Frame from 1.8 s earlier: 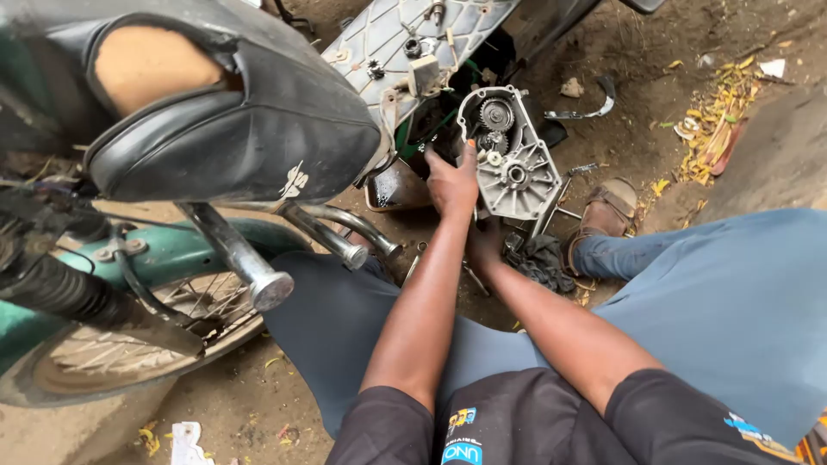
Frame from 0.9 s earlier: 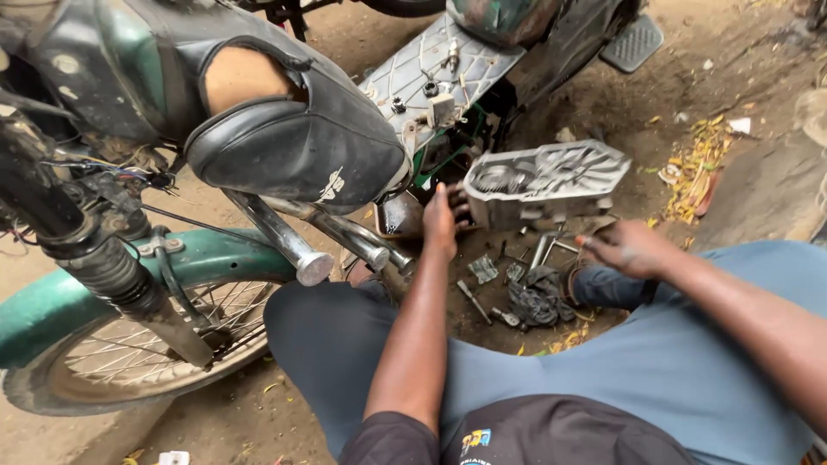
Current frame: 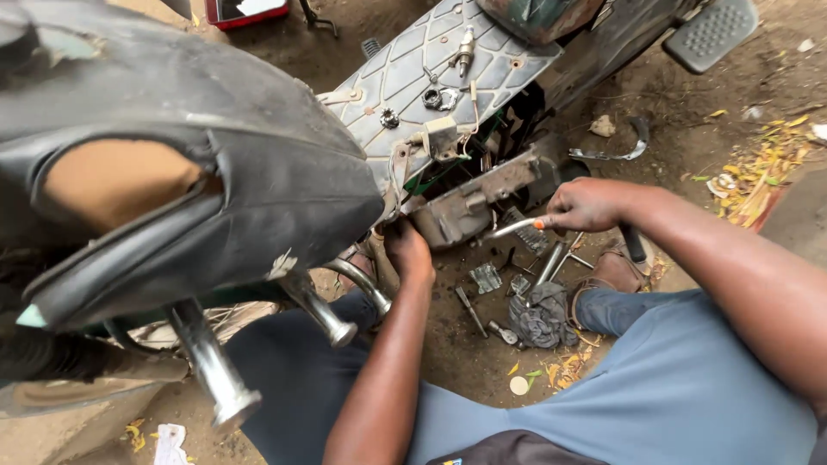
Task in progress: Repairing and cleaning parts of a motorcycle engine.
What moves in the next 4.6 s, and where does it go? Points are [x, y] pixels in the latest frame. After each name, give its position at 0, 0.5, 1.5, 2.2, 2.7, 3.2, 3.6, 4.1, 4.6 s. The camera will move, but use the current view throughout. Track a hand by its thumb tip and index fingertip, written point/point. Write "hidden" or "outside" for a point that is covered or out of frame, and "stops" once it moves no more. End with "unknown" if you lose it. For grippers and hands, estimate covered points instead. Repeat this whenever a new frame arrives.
metal engine side cover: [481, 200] [469, 209] [473, 217] [479, 205] [481, 199] [482, 188] [488, 207] stops
chrome kick-start lever: [536, 222] [525, 228] [527, 230] [523, 225] [518, 208] [521, 200] [514, 217] [504, 207] [511, 208]
left hand: [401, 221]/[399, 215] [395, 222]/[404, 231] [397, 224]/[403, 222] [397, 231]/[394, 228] [398, 234]/[399, 231] [396, 239]/[398, 236] [398, 257]/[398, 253] [399, 281]/[400, 277] [395, 284]/[398, 280]
right hand: [542, 227]/[556, 226] [531, 231]/[540, 233] [540, 236]/[531, 228] [535, 234]/[530, 225] [530, 214]/[530, 206] [533, 204]/[539, 203] [529, 220]/[529, 225] [521, 212]/[516, 217] [523, 212]/[528, 224]

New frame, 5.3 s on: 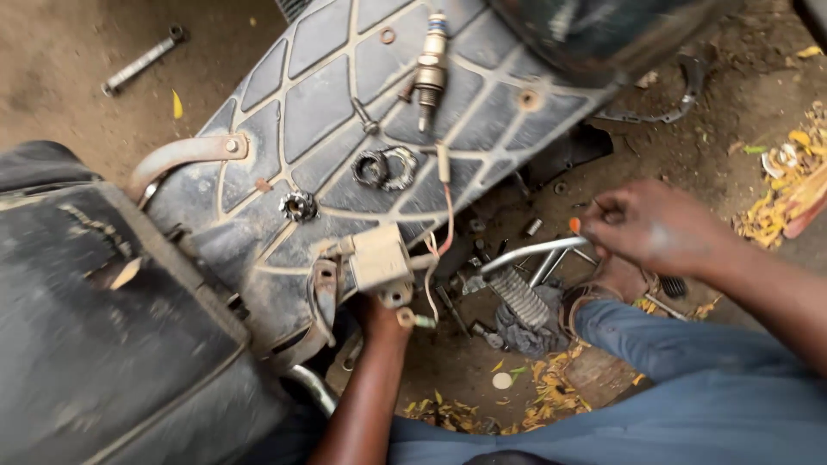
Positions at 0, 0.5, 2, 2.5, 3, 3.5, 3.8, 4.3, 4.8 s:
metal engine side cover: [465, 252] [458, 250] [443, 241] [453, 263] [447, 248] [453, 261] [455, 264] [449, 258] [447, 257]
chrome kick-start lever: [556, 244] [579, 257] [586, 303] [583, 285] [577, 277] [584, 326] stops
left hand: [377, 250]/[384, 241] [378, 264]/[386, 254] [394, 284]/[393, 266] [390, 290]/[388, 270] [394, 285]/[392, 267] [392, 285]/[396, 267] [393, 287]/[395, 267] [389, 277]/[390, 262] [390, 280]/[389, 264]
right hand: [585, 231]/[593, 225] [614, 241]/[611, 231] [593, 323]/[588, 310] [537, 274]/[535, 268] [504, 255]/[516, 246] [498, 301]/[556, 222] [489, 298]/[553, 218] [487, 289]/[550, 209] [492, 270]/[548, 206]

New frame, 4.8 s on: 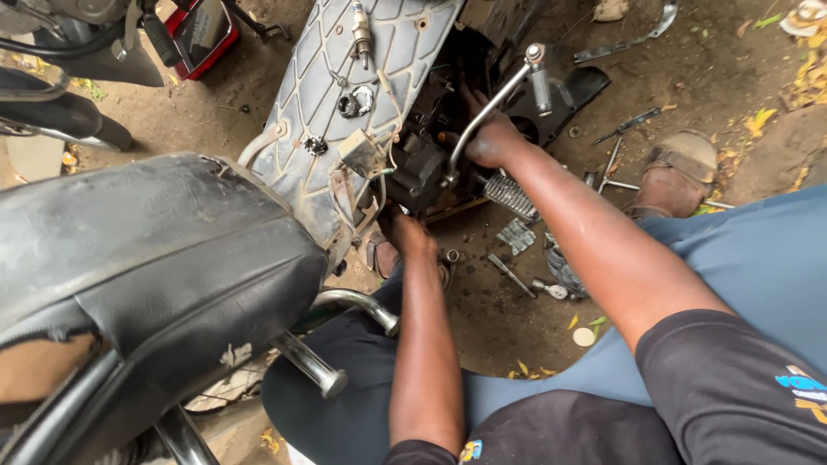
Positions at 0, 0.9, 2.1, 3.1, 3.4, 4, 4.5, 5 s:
metal engine side cover: [421, 161] [430, 163] [409, 153] [389, 152] [392, 159] [390, 161] [395, 166] [392, 156]
steel-handled ball-peen hammer: [576, 197] [576, 197] [576, 197] [515, 140] [483, 132] [488, 129] [479, 137] [552, 149]
grey dirty rag: [562, 269] [562, 269] [461, 277] [399, 256] [404, 245] [403, 241] [404, 239] [396, 260]
left hand: [390, 201]/[389, 193] [387, 196]/[382, 190] [455, 242]/[442, 253] [395, 211]/[338, 202] [398, 210]/[348, 200] [395, 207]/[350, 199] [397, 210]/[352, 204] [389, 217]/[346, 210]
right hand: [442, 141]/[465, 74] [461, 129]/[465, 80] [545, 267]/[541, 260] [495, 130]/[499, 152] [462, 107]/[459, 121] [466, 109]/[468, 120] [453, 127]/[450, 124] [486, 145]/[511, 138]

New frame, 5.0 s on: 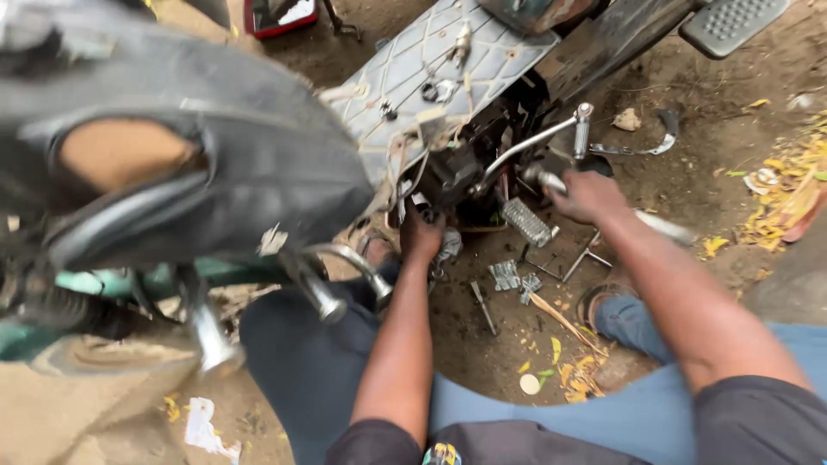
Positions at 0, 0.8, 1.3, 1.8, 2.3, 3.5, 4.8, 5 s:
steel-handled ball-peen hammer: [601, 207] [526, 339] [526, 339] [526, 339] [526, 339] [545, 280] [596, 282] [636, 287]
grey dirty rag: [447, 243] [457, 241] [455, 224] [455, 226] [451, 227] [445, 232] [458, 234] [456, 234]
left hand: [447, 209]/[410, 190] [430, 204]/[423, 199] [421, 189]/[409, 184] stops
right hand: [552, 182]/[571, 187] [495, 258]/[493, 260] [605, 125]/[612, 111] [595, 125]/[604, 108] [596, 124]/[609, 116] [522, 289]/[528, 288] [599, 279]/[607, 290] [602, 256]/[618, 249]

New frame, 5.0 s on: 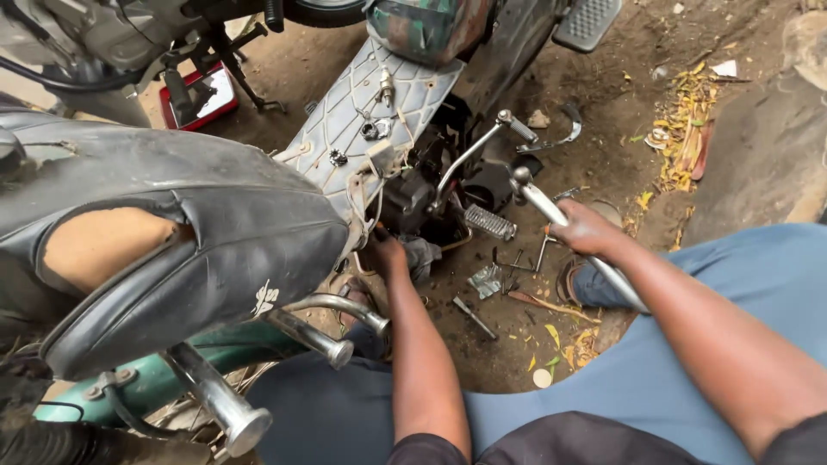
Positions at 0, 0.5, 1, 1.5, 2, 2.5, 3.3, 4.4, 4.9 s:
metal engine side cover: [413, 191] [420, 184] [422, 179] [375, 192] stops
steel-handled ball-peen hammer: [575, 234] [506, 190] [509, 178] [542, 255] [480, 265] stops
grey dirty rag: [420, 256] [425, 259] [421, 259] [429, 265] [437, 282] [445, 289] [413, 344] [430, 352] [432, 345]
left hand: [379, 223]/[372, 224] [381, 228]/[377, 229] [380, 230]/[374, 231] [391, 227]/[382, 238] [411, 251]/[424, 264] [432, 267]/[428, 264] [407, 323]/[404, 319] [437, 330]/[425, 331] [439, 318]/[427, 322]
right hand: [545, 228]/[555, 219] [485, 174]/[494, 186] [484, 171]/[497, 187] [519, 257]/[540, 251] [433, 272]/[435, 272] [435, 276]/[434, 271] [464, 327]/[466, 317] [469, 253]/[474, 250] [472, 262]/[472, 257]

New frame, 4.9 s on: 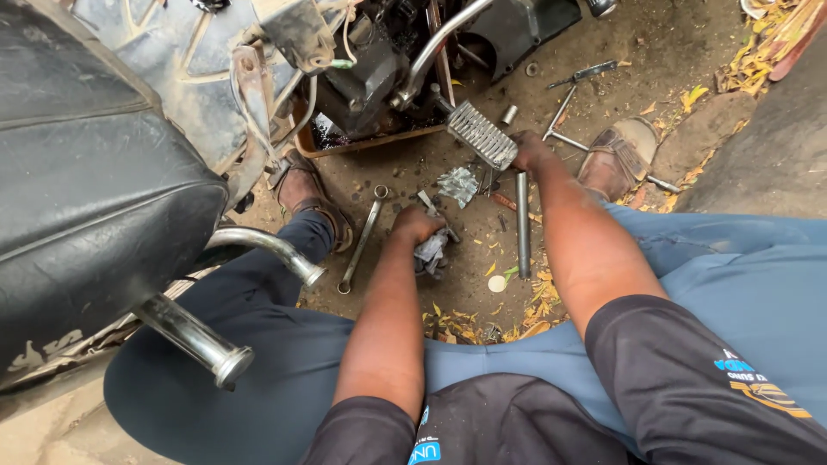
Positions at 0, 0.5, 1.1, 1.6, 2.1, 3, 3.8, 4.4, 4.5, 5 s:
grey dirty rag: [430, 251] [433, 251] [463, 230] [467, 232] [463, 237] [459, 235] [452, 247] [396, 451] [390, 456] [380, 460]
long thin bolt: hidden hidden hidden hidden hidden hidden [466, 208] [400, 353] [387, 363] [369, 377]
left hand: [444, 224]/[428, 222] [446, 222]/[435, 215] [475, 198]/[459, 167] [480, 197]/[468, 170] [478, 194]/[457, 181] [471, 187]/[464, 180] [458, 200]/[460, 195] [367, 421]/[375, 372] [338, 430]/[353, 380] [287, 442]/[313, 394]
right hand: [498, 155]/[499, 147] [489, 160]/[484, 174] [482, 183]/[488, 174] [488, 191]/[490, 188] [483, 196]/[482, 193] [482, 205]/[485, 199] [468, 218]/[464, 208] [430, 317]/[420, 297] [438, 328]/[422, 310] [438, 365]/[416, 324]

